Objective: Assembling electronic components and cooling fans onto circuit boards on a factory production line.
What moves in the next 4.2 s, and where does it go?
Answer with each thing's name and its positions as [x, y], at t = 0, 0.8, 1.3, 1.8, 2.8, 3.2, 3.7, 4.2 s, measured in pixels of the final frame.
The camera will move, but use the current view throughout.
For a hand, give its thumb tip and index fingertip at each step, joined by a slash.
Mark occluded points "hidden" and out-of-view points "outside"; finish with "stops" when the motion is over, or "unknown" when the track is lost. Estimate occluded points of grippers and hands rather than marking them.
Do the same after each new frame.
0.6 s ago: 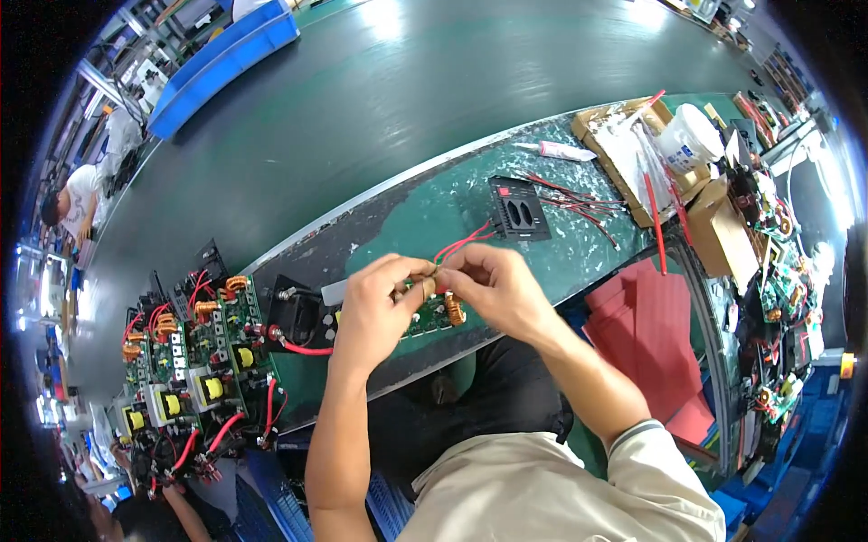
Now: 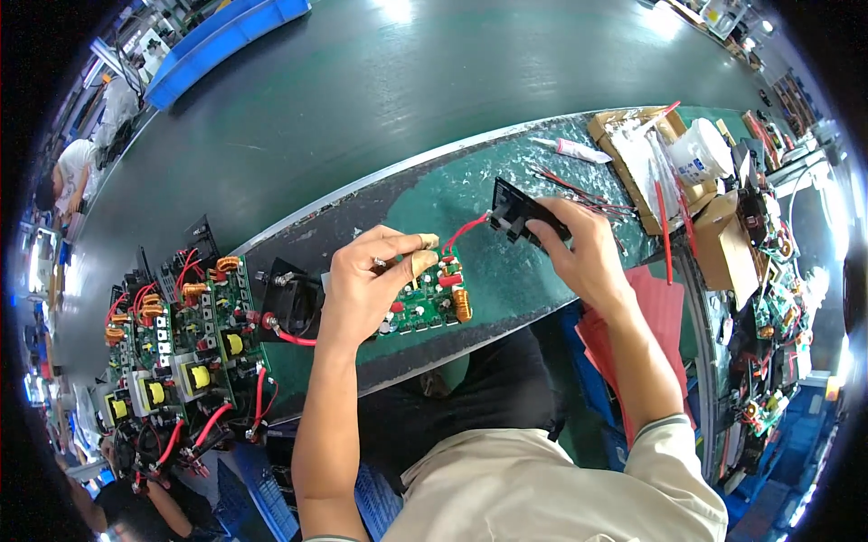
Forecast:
black socket faceplate with red wires: [523, 214] [486, 187] [534, 220] [523, 252] [480, 239] [480, 241] [497, 251] [491, 226]
left hand: [428, 260]/[430, 237] [438, 281]/[440, 264] [451, 294]/[459, 274] [458, 295]/[470, 276] [440, 289]/[449, 271] [444, 291]/[451, 274] [475, 290]/[467, 293] [464, 279]/[458, 275]
right hand: [534, 226]/[537, 205] [521, 226]/[513, 211] [530, 254]/[540, 222] [504, 271]/[501, 257] [472, 275]/[469, 278] [470, 281]/[467, 278] [502, 290]/[491, 267] [525, 265]/[536, 273]

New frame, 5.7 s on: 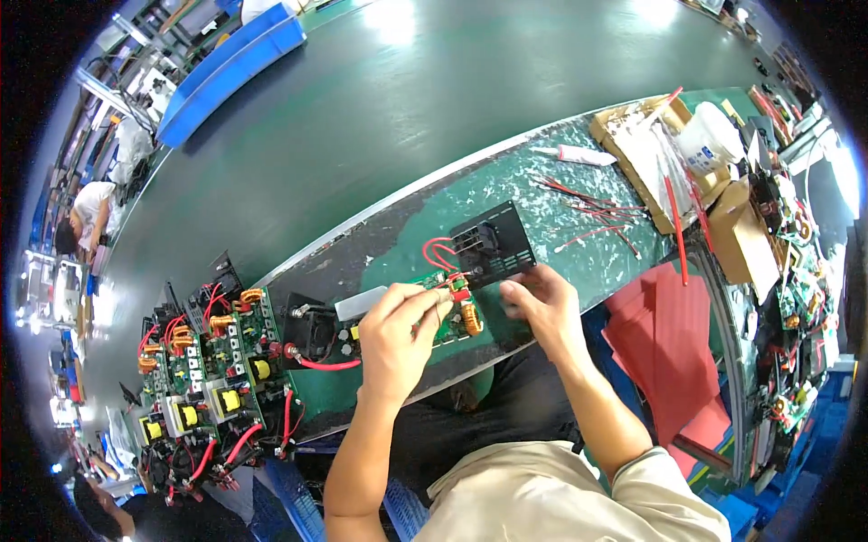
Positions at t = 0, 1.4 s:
black socket faceplate with red wires: [492, 244] [465, 215]
left hand: [443, 306]/[440, 294] [442, 281]/[432, 249]
right hand: [503, 284]/[508, 274] [480, 252]/[487, 240]

